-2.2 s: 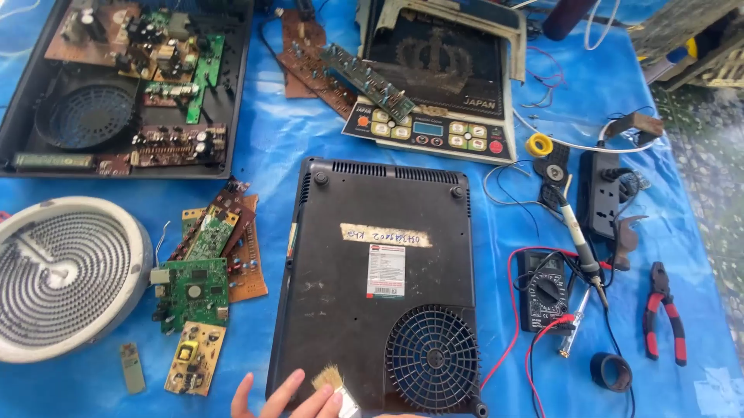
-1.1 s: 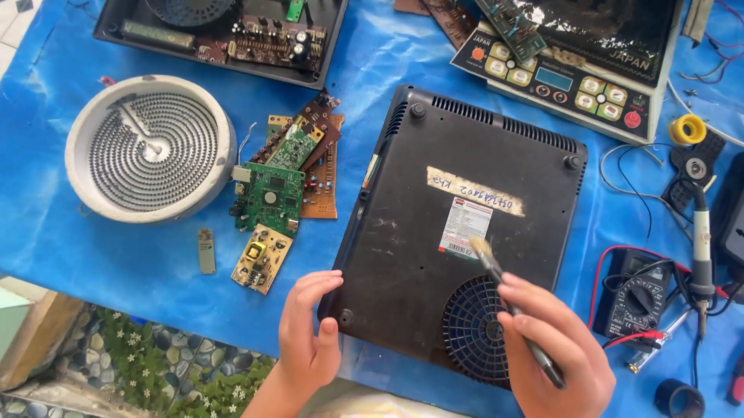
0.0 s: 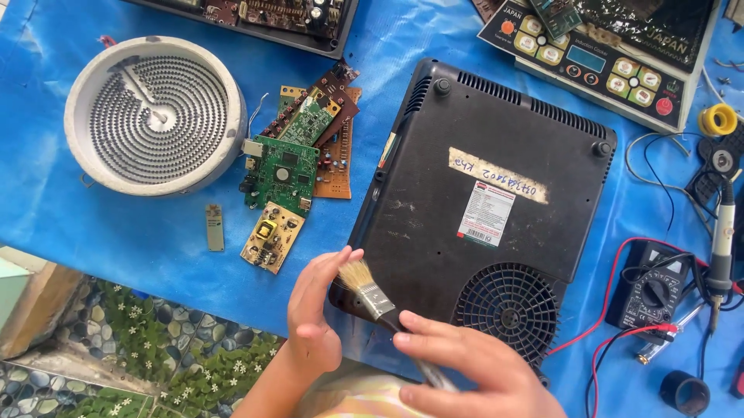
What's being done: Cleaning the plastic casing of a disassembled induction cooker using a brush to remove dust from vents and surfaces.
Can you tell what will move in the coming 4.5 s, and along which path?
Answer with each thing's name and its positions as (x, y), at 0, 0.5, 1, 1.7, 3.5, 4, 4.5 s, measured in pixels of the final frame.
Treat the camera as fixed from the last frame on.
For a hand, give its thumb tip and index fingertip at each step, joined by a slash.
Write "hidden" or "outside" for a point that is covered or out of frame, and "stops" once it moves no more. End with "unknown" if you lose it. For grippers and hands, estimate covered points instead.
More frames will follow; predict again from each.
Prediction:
paint brush with black handle: (402, 331) (467, 301) (518, 300) (457, 344) (589, 371) (498, 343) (483, 328)
left hand: (303, 333)/(352, 254) (321, 342)/(375, 270) (327, 324)/(372, 269) (326, 323)/(371, 269) unknown
right hand: (425, 401)/(400, 389) (483, 353)/(454, 335) (519, 331)/(500, 316) (474, 396)/(445, 367) (632, 417)/(603, 406) (508, 385)/(492, 371) (488, 381)/(469, 356)

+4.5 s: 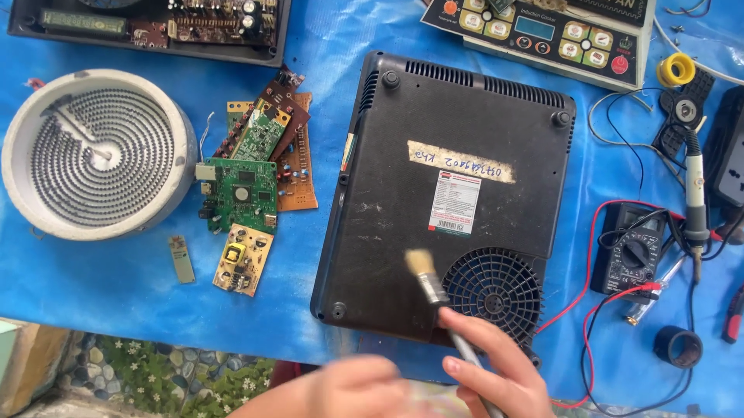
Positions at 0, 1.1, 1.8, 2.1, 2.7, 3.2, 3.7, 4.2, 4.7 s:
paint brush with black handle: (453, 330) (444, 338) (398, 204) (408, 83) (278, 229) (335, 145) (380, 113) (591, 36) (494, 4)
right hand: (463, 384)/(440, 362) (453, 392)/(423, 370) (405, 181)/(382, 176) (408, 91)/(391, 92) (266, 242)/(277, 252) (324, 156)/(314, 153) (384, 120)/(373, 128) (578, 4)/(575, 21) outside

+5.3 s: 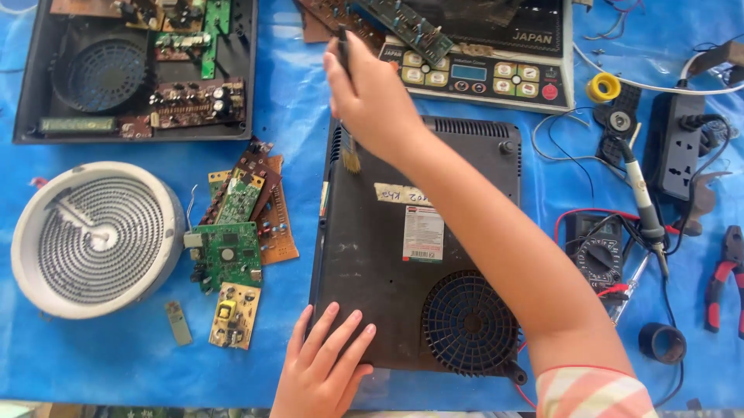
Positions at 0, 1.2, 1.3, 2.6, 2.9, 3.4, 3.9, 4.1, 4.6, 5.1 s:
paint brush with black handle: (346, 99) (535, 150) (552, 200) (524, 360) (502, 391) (487, 369) (491, 337) (482, 356) (493, 384) (489, 389)
right hand: (336, 59)/(333, 75) (535, 149)/(516, 152) (549, 195)/(529, 201) (556, 374)/(534, 373) (533, 407)/(505, 402) (505, 397)/(478, 391) (498, 353)/(504, 345) (481, 384)/(483, 382) (492, 383)/(493, 384) (481, 391)/(475, 400)

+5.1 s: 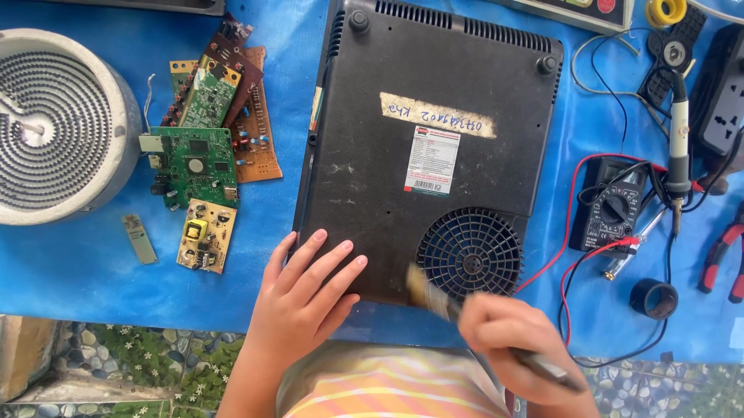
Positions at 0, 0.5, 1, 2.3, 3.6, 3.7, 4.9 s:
paint brush with black handle: (488, 329) (472, 352) (474, 363) (570, 339) (492, 162) (460, 103) (440, 17)
left hand: (356, 292)/(365, 261) (356, 291)/(365, 262) (356, 292)/(365, 263) (355, 292)/(364, 263) (346, 289)/(348, 261) stops
right hand: (479, 330)/(471, 339) (473, 375)/(469, 384) (475, 374)/(458, 377) (566, 355)/(550, 367) (472, 157)/(476, 146) (459, 97)/(457, 83) outside/(407, 19)

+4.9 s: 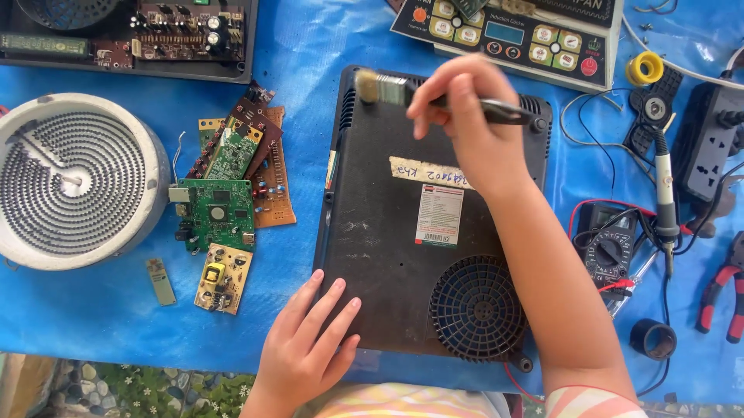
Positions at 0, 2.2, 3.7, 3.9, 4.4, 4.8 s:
paint brush with black handle: (442, 101) (463, 342) (542, 297) (520, 280) (455, 240) (415, 63)
left hand: (356, 333)/(360, 303) (352, 325)/(355, 295) (350, 319)/(353, 288) (353, 317)/(355, 288) (361, 319)/(359, 288) (360, 323)/(360, 292)
right hand: (438, 86)/(414, 100) (499, 359)/(510, 359) (520, 320)/(504, 319) (495, 321)/(490, 328) (449, 249)/(439, 253) (406, 81)/(384, 62)

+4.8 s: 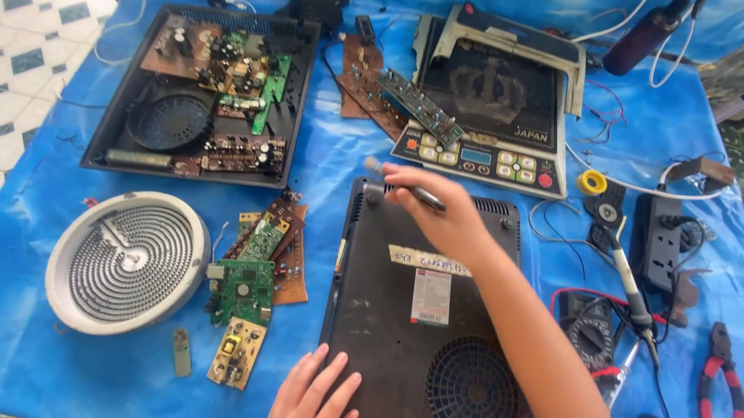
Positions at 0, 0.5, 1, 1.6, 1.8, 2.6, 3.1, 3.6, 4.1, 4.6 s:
paint brush with black handle: (407, 186) (386, 209) (339, 292) (336, 302) (351, 259) (325, 205) (429, 154) (436, 166) (440, 151) (440, 145)
left hand: (360, 407)/(361, 375) (359, 408)/(360, 375) (358, 396)/(364, 375) (353, 390)/(364, 376) (366, 398)/(364, 373) (354, 401)/(359, 376) stops
right hand: (401, 197)/(386, 185) (383, 216)/(374, 222) (325, 305)/(335, 306) (328, 290)/(330, 301) (338, 265)/(337, 266) (317, 222)/(323, 223) (407, 147)/(415, 146) (439, 135)/(443, 136) (431, 135)/(434, 133) (424, 138)/(426, 137)

